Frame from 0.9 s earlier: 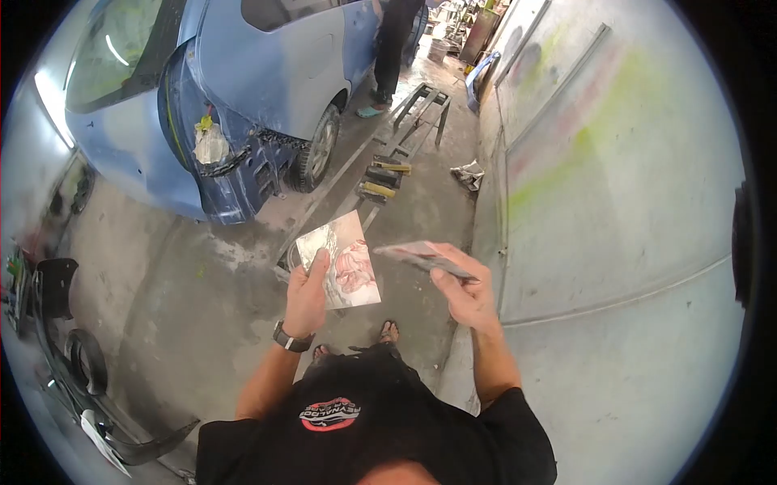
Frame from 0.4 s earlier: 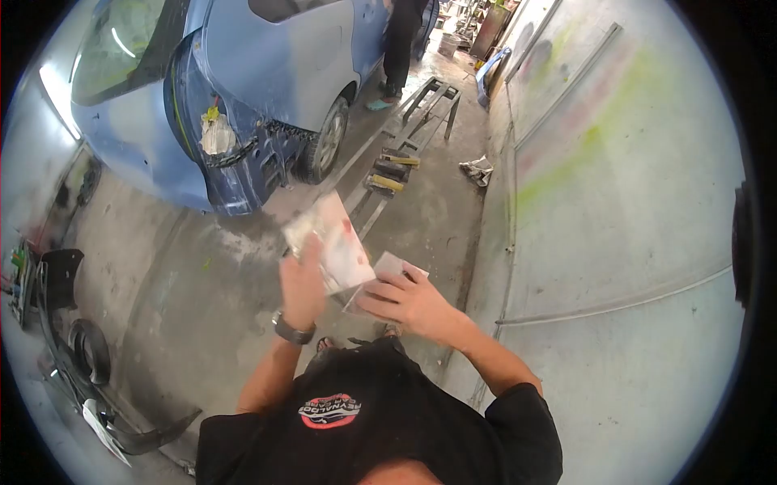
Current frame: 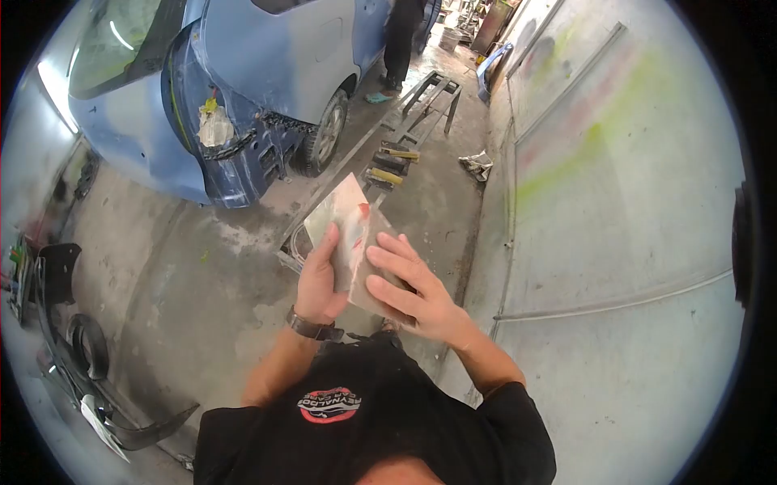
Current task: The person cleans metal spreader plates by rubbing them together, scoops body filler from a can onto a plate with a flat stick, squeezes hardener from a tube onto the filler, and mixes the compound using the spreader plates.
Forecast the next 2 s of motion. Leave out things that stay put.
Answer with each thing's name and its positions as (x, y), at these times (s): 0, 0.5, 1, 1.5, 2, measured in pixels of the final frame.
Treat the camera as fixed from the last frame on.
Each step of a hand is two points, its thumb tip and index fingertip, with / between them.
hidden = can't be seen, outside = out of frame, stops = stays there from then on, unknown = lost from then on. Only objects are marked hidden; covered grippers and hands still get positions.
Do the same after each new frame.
square metal spreader plate: (340, 230) (330, 226) (337, 230) (323, 235) (306, 224)
square metal spreader plate: (386, 269) (397, 257) (384, 246) (404, 244) (384, 283)
left hand: (330, 227)/(354, 216) (318, 224)/(336, 230) (327, 230)/(341, 251) (307, 231)/(326, 234) (293, 221)/(308, 219)
right hand: (387, 299)/(373, 273) (408, 277)/(384, 246) (403, 272)/(377, 242) (416, 268)/(395, 239) (397, 317)/(367, 287)

